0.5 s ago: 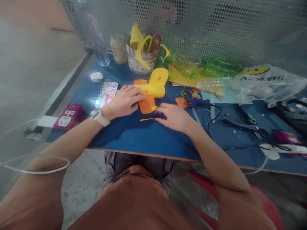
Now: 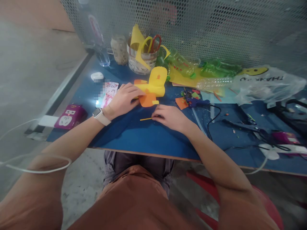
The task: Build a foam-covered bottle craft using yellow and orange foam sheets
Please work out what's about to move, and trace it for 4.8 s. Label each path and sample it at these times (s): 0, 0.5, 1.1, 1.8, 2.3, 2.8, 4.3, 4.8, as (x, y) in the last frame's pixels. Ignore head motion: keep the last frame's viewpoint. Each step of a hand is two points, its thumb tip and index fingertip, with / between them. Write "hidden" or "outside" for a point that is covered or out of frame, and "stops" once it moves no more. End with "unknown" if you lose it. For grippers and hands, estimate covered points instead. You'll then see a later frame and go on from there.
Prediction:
thin yellow foam strip: (146, 119) (145, 115) (147, 100) (147, 100) (146, 101) (146, 104) (146, 107) (146, 107)
left hand: (139, 98)/(144, 96) (140, 95)/(142, 95) (141, 94)/(138, 97) (142, 98)/(146, 99) (145, 102)/(147, 101) (147, 105)/(147, 104) (148, 109)/(148, 107) (148, 109)/(148, 107)
right hand: (153, 117)/(152, 119) (152, 114)/(152, 115) (155, 101)/(155, 103) (157, 101)/(155, 104) (157, 101)/(155, 104) (155, 103)/(154, 107) (150, 107)/(151, 106) (151, 107)/(151, 107)

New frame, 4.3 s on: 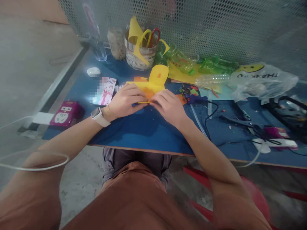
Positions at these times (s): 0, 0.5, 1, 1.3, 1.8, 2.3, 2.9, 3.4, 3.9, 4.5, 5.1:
left hand: (147, 105)/(147, 103) (147, 105)/(147, 103) (149, 106)/(148, 104) (148, 105)/(146, 104) (149, 105)/(142, 105) (148, 106)/(146, 104) (149, 105)/(144, 104) (149, 105)/(146, 103) (150, 105)/(147, 107) (147, 105)/(146, 105) (139, 92)/(137, 96)

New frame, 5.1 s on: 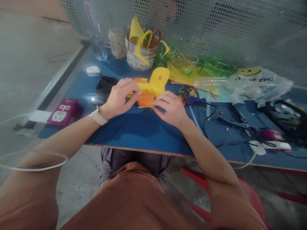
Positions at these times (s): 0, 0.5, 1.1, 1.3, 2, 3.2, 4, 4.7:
thin yellow foam strip: (145, 107) (143, 116) (143, 116) (143, 116) (143, 116) hidden (143, 116) hidden
left hand: (139, 92)/(136, 96) (140, 94)/(135, 99) (152, 109)/(147, 110) (151, 107)/(150, 110) (150, 102)/(143, 110) (149, 102)/(139, 111) (146, 98)/(133, 107) (143, 96)/(131, 104)
right hand: (152, 105)/(151, 107) (157, 107)/(151, 108) (146, 109)/(146, 107) (149, 107)/(148, 106) (150, 107)/(150, 106) (143, 111)/(146, 112) (146, 116)/(147, 119) (136, 119)/(137, 122)

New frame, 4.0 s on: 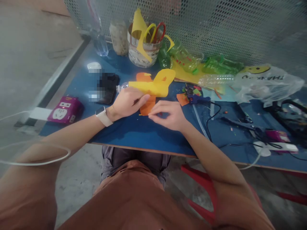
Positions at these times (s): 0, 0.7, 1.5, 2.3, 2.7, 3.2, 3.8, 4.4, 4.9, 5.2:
left hand: (149, 96)/(135, 105) (146, 94)/(133, 102) (140, 88)/(130, 96) (141, 87)/(129, 95) (141, 87)/(129, 95) (142, 89)/(131, 97) (144, 90)/(134, 99) (137, 83)/(128, 93) (140, 85)/(130, 95) (138, 85)/(130, 94)
right hand: (149, 115)/(149, 118) (138, 117)/(138, 121) (135, 123)/(133, 109) (138, 112)/(140, 114) (137, 116)/(137, 115) (137, 110)/(136, 112) (135, 110)/(135, 111) (138, 105)/(136, 107) (136, 109)/(136, 112) (137, 104)/(135, 108)

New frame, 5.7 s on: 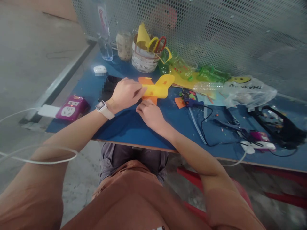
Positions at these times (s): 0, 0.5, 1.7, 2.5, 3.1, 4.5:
right hand: (137, 110)/(137, 111) (139, 105)/(137, 109) (138, 113)/(139, 110) (137, 109)/(137, 111) (149, 113)/(140, 118) (149, 117)/(148, 115)

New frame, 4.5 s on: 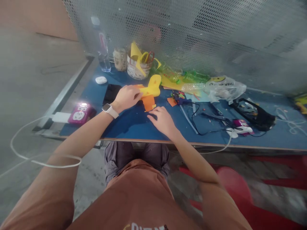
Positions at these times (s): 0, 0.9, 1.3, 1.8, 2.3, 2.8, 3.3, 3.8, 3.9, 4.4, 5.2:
left hand: (139, 94)/(135, 99) (140, 94)/(136, 99) (140, 94)/(136, 100) (140, 95)/(137, 100) (140, 95)/(137, 100) (140, 95)/(137, 100) (140, 95)/(137, 100) (140, 95)/(135, 101) (139, 95)/(135, 101) (140, 95)/(135, 101) (136, 93)/(135, 89)

